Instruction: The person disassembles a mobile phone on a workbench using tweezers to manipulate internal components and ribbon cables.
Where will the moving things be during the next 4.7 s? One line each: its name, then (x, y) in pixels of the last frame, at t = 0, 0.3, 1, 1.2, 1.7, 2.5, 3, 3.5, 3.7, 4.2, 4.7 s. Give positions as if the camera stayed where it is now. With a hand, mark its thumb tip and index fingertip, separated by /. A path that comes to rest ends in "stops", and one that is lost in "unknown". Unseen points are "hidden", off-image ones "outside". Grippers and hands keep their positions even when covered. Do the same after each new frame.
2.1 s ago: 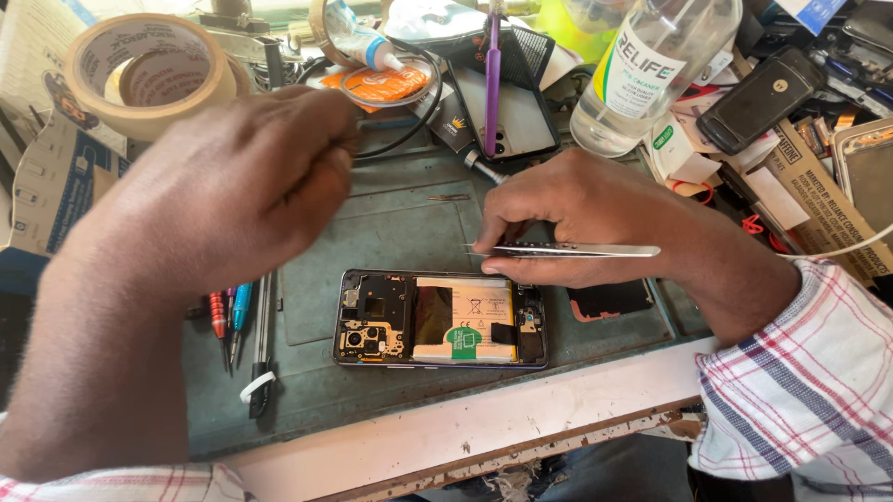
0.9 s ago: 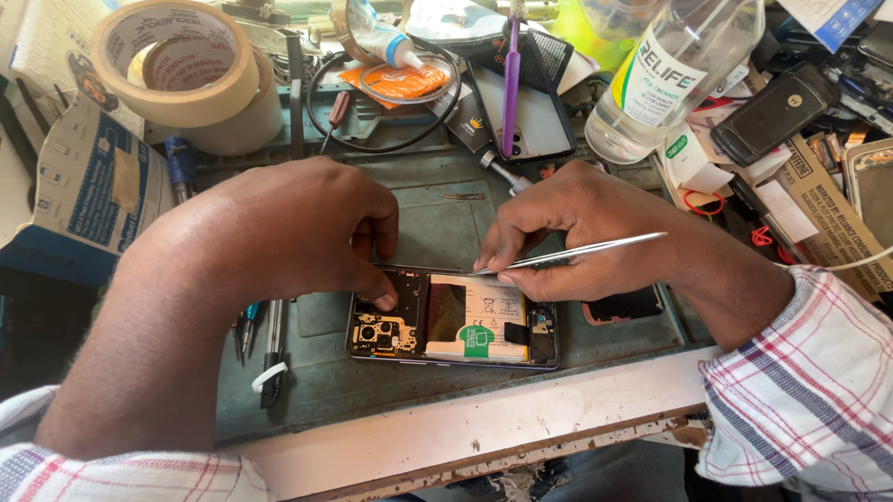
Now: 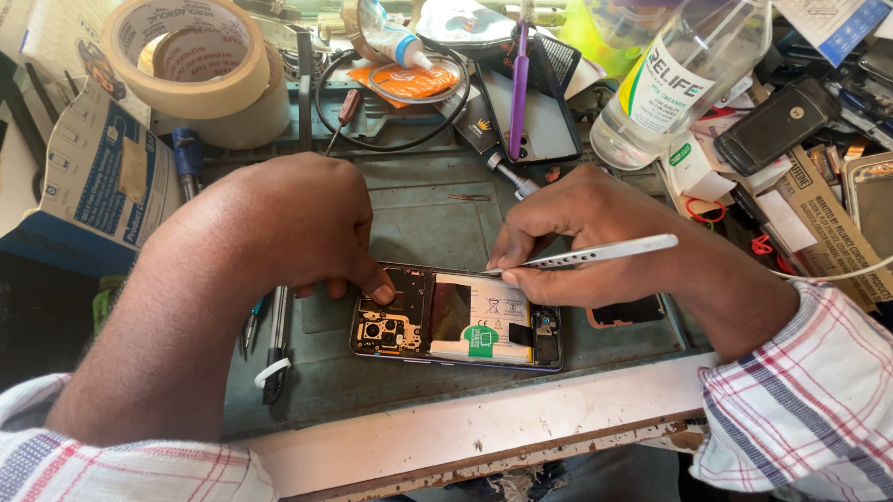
silver metal tweezers: (580, 257) (566, 261) (530, 259) (568, 255) (561, 240) (512, 259) (539, 252) stops
right hand: (521, 282)/(521, 268) (502, 282)/(493, 265) (472, 278)/(472, 265) (500, 284)/(503, 270) (494, 273)/(499, 267) (452, 278)/(449, 263) (474, 281)/(479, 265) (468, 279)/(465, 264) stops

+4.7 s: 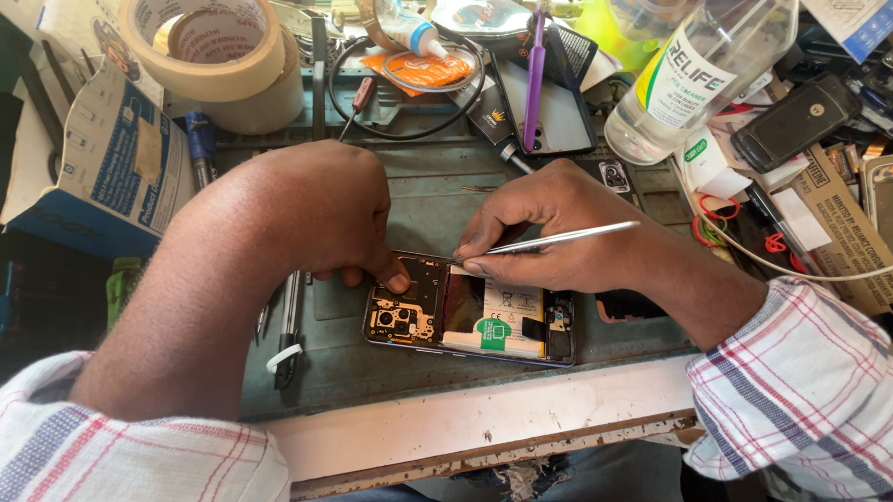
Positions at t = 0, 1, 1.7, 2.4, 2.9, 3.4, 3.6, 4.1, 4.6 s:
silver metal tweezers: (546, 241) (538, 257) (522, 260) (517, 262) (515, 269) (633, 244) (613, 238) (605, 225) (652, 235)
right hand: (481, 271)/(481, 258) (473, 277)/(477, 262) (455, 277)/(454, 259) (448, 273)/(446, 259) (460, 281)/(456, 262) (574, 281)/(565, 267) (547, 276)/(537, 262) (540, 271)/(535, 261) (579, 287)/(571, 277)

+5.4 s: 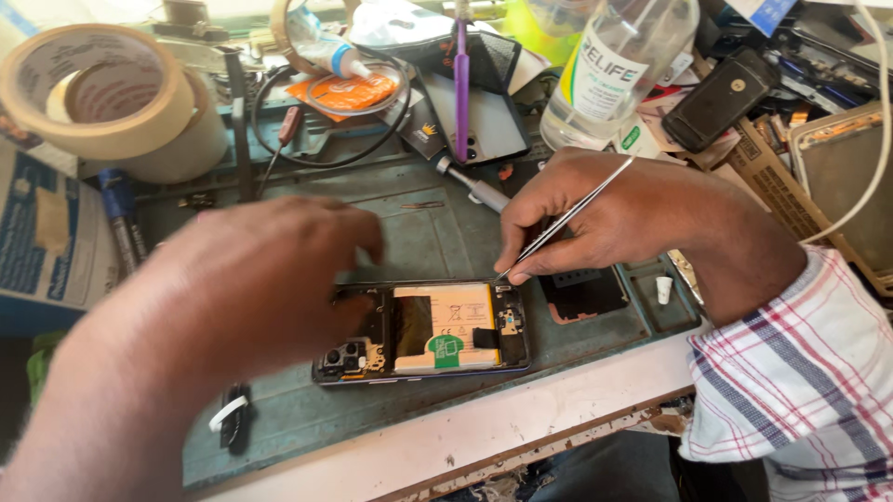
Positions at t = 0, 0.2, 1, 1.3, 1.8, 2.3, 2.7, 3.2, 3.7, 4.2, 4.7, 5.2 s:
silver metal tweezers: (564, 219) (601, 208) (555, 245) (544, 273) (548, 270) (551, 268) (542, 266) (544, 270) (541, 263) (534, 259) (548, 254) (552, 255)
opened smartphone with exposed battery: (421, 332) (421, 332) (394, 328) (395, 326) (397, 327) stops
left hand: (363, 302)/(364, 266) (449, 376)/(448, 278) (438, 362)/(403, 264) (438, 363)/(408, 260) (439, 363)/(403, 261) (438, 358)/(406, 265) (437, 354)/(409, 256) (437, 355)/(409, 261) (435, 356)/(411, 256) (440, 357)/(411, 250) (436, 359)/(406, 266) (435, 359)/(403, 267)
right hand: (519, 283)/(508, 270) (540, 267)/(518, 249) (494, 262)/(490, 242) (485, 267)/(498, 247) (487, 271)/(489, 252) (489, 267)/(498, 249) (485, 262)/(502, 241) (506, 268)/(486, 245) (497, 273)/(499, 246) (487, 263)/(488, 242) (497, 265)/(494, 247) (500, 264)/(496, 247)

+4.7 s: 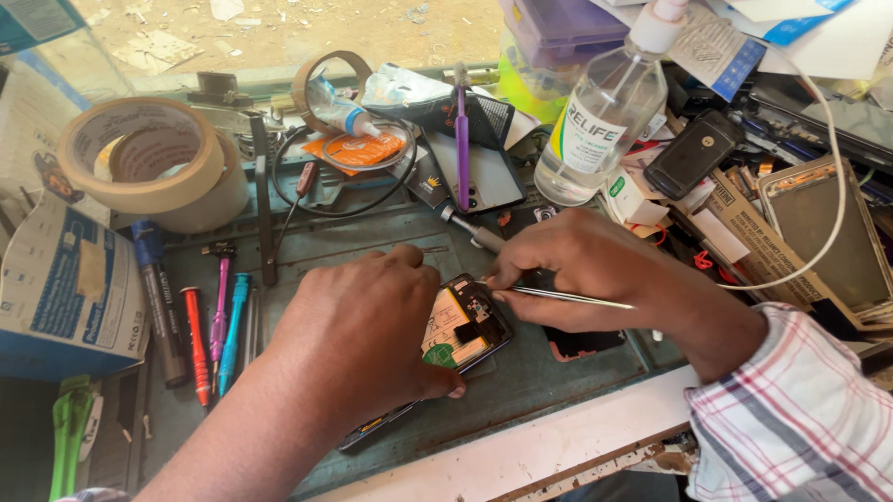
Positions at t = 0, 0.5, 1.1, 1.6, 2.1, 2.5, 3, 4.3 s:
silver metal tweezers: (554, 294) (557, 295) (547, 292) (553, 300) (550, 294) (552, 302) (546, 290) (572, 274)
left hand: (449, 396)/(419, 306) (449, 397)/(417, 308) (448, 397)/(416, 308) (450, 399)/(415, 309) (452, 400)/(416, 309) (450, 399)/(418, 308) (453, 403)/(420, 305) (438, 258)/(445, 243)
right hand: (506, 305)/(503, 287) (509, 304)/(504, 287) (499, 299)/(494, 284) (512, 308)/(504, 290) (504, 303)/(499, 286) (505, 307)/(502, 289) (497, 298)/(488, 281) (514, 284)/(507, 262)

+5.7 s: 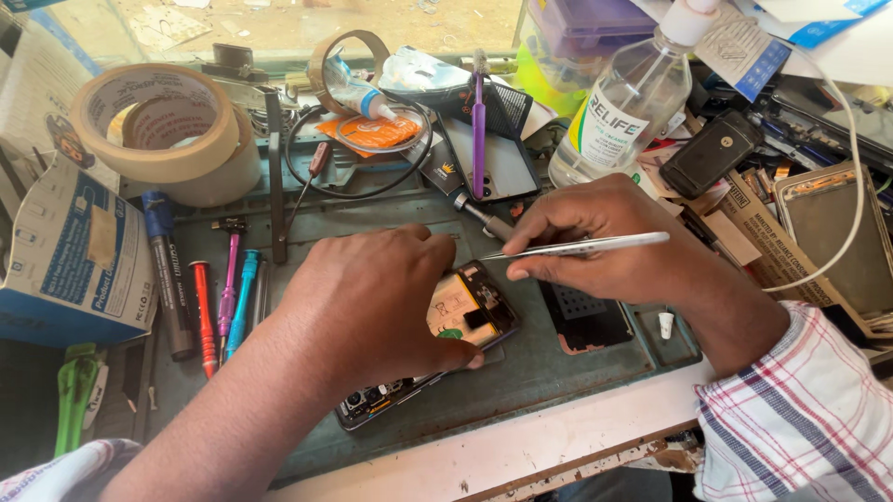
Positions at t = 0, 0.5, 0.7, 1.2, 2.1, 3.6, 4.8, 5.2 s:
silver metal tweezers: (575, 247) (545, 278) (544, 280) (519, 286) (540, 281) (529, 256) (531, 249) (536, 249)
opened smartphone with exposed battery: (419, 344) (402, 335) stops
left hand: (469, 367)/(428, 282) (446, 350)/(404, 266) (447, 351)/(406, 265) (447, 354)/(419, 268) (450, 347)/(409, 273) (448, 353)/(406, 270) (446, 352)/(411, 266) (447, 353)/(414, 266)
right hand: (520, 278)/(519, 254) (497, 286)/(490, 266) (496, 283)/(497, 270) (481, 282)/(471, 264) (486, 282)/(491, 270) (475, 262)/(473, 239) (473, 262)/(470, 247) (488, 268)/(475, 251)

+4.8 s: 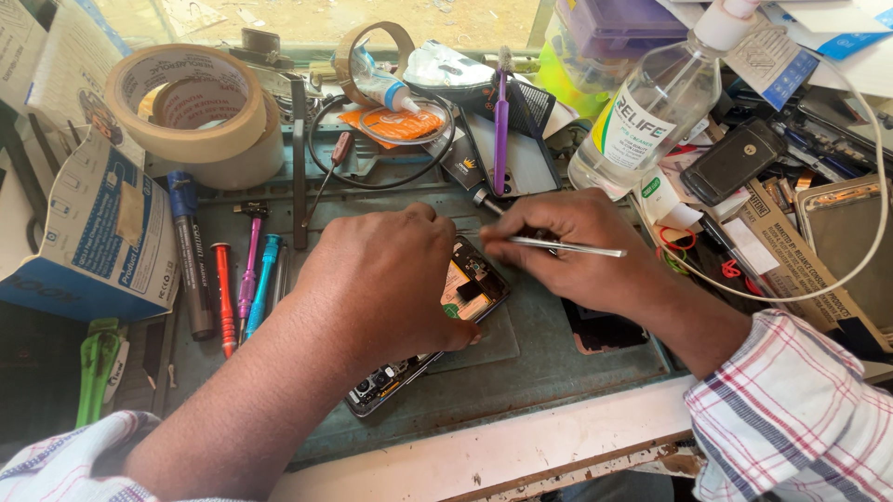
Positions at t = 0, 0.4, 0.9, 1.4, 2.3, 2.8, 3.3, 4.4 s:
silver metal tweezers: (551, 244) (556, 244) (546, 256) (537, 252) (551, 224) (534, 224) (521, 238) (519, 262)
left hand: (462, 343)/(430, 256) (463, 344)/(432, 256) (463, 343)/(430, 256) (464, 343)/(430, 261) (437, 376)/(487, 280) (439, 376)/(481, 287) stops
right hand: (492, 254)/(490, 239) (507, 261)/(494, 243) (500, 263)/(491, 246) (492, 257)/(484, 241) (522, 273)/(516, 282) (514, 272)/(518, 258) (505, 288)/(508, 276) (505, 315)/(510, 302)

